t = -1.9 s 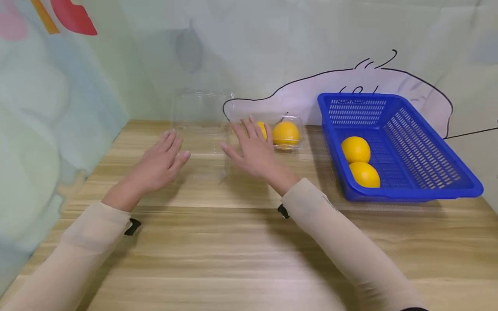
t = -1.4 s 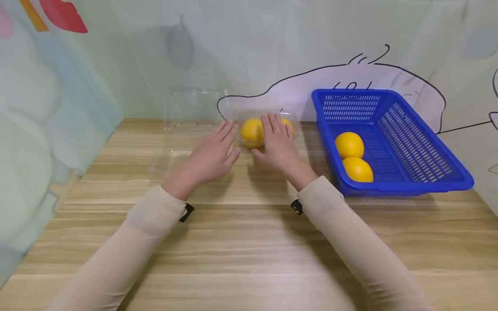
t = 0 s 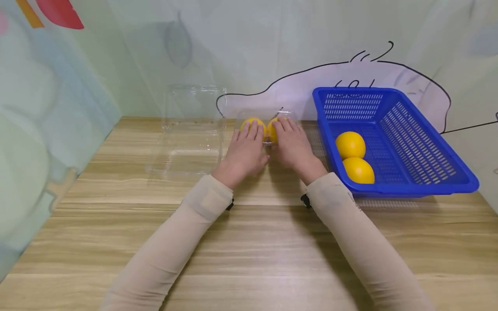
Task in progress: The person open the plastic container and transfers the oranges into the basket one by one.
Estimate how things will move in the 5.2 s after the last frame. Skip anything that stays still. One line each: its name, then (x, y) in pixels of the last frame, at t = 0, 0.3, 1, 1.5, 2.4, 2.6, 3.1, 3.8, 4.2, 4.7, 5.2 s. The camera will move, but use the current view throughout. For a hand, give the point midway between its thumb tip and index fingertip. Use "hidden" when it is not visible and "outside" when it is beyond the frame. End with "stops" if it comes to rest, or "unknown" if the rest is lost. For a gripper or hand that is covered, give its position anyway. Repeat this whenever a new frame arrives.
clear plastic clamshell container: (267, 130) (267, 131) (267, 138) (266, 142) (267, 147) stops
orange: (253, 130) (253, 130) (252, 141) (252, 146) (251, 151) stops
orange: (279, 130) (279, 130) (279, 140) (280, 145) (280, 150) stops
left hand: (256, 140) (256, 143) (255, 153) (255, 160) (254, 165) (250, 166) (234, 177) (234, 186) (236, 179) (234, 170) (231, 166)
right hand: (263, 135) (264, 136) (265, 146) (266, 153) (263, 157) (263, 157) (251, 160) (251, 165) stops

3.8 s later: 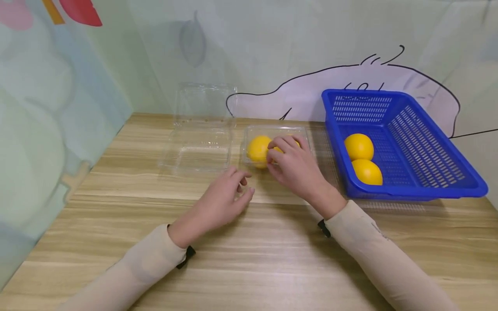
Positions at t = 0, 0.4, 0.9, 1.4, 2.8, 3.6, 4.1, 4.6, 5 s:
left hand: (243, 183) (245, 176) (243, 168) (240, 164) (239, 164) (252, 182) (261, 169) (269, 162) (269, 158)
right hand: (260, 163) (257, 163) (257, 163) (258, 162) (258, 162) (258, 161) (266, 161) (291, 154) (301, 155)

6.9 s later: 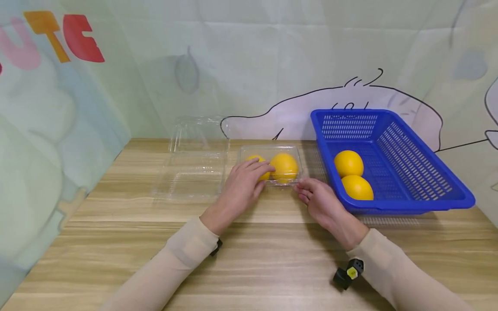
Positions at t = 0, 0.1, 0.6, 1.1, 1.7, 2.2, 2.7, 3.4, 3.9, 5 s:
clear plastic clamshell container: (269, 165) (269, 165) (270, 165) (270, 158) (271, 155) stops
left hand: (261, 176) (260, 176) (262, 171) (249, 153) (249, 163) (245, 175) (245, 189) (244, 205) stops
right hand: (289, 181) (289, 181) (289, 180) (288, 181) (288, 181) (289, 180) (295, 174) (271, 165) (250, 165) (239, 164)

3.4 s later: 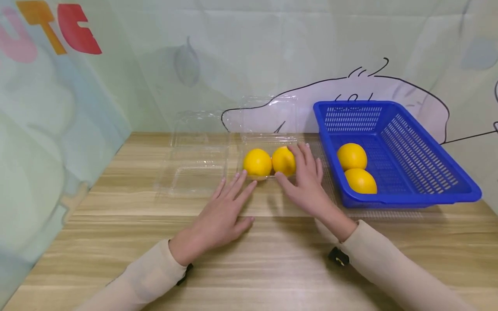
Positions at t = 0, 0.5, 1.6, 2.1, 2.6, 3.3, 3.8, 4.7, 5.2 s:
orange: (258, 163) (258, 163) (256, 163) (257, 163) (256, 162) (256, 161) (255, 160) (259, 152) (280, 151)
right hand: (273, 159) (251, 160) (240, 158) (240, 160) (238, 162) (238, 161) (238, 160) (240, 152) (260, 152)

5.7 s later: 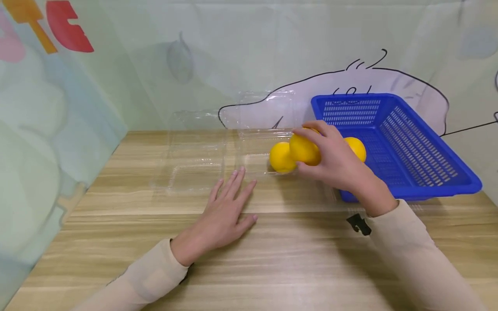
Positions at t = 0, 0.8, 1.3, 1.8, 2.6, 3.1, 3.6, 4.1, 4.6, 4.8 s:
orange: (306, 148) (344, 141) (375, 150) (388, 162) (389, 175) stops
right hand: (285, 149) (326, 140) (354, 147) (365, 157) (365, 169) (365, 169) (365, 167) (365, 149) (315, 144) (295, 143)

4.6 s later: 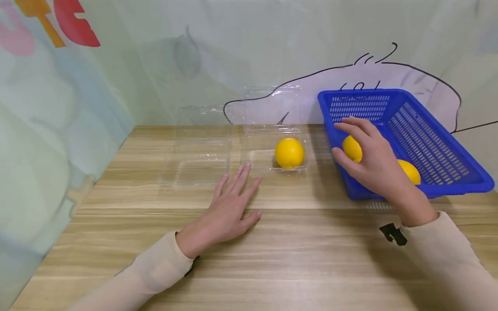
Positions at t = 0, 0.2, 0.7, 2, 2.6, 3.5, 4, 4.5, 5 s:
orange: (289, 153) (289, 153) (288, 153) (283, 152) (283, 153) (301, 139) (356, 127) (387, 132) (399, 137)
right hand: (323, 140) (302, 139) (273, 141) (263, 151) (266, 150) (284, 137) (339, 123) (370, 125) (384, 128)

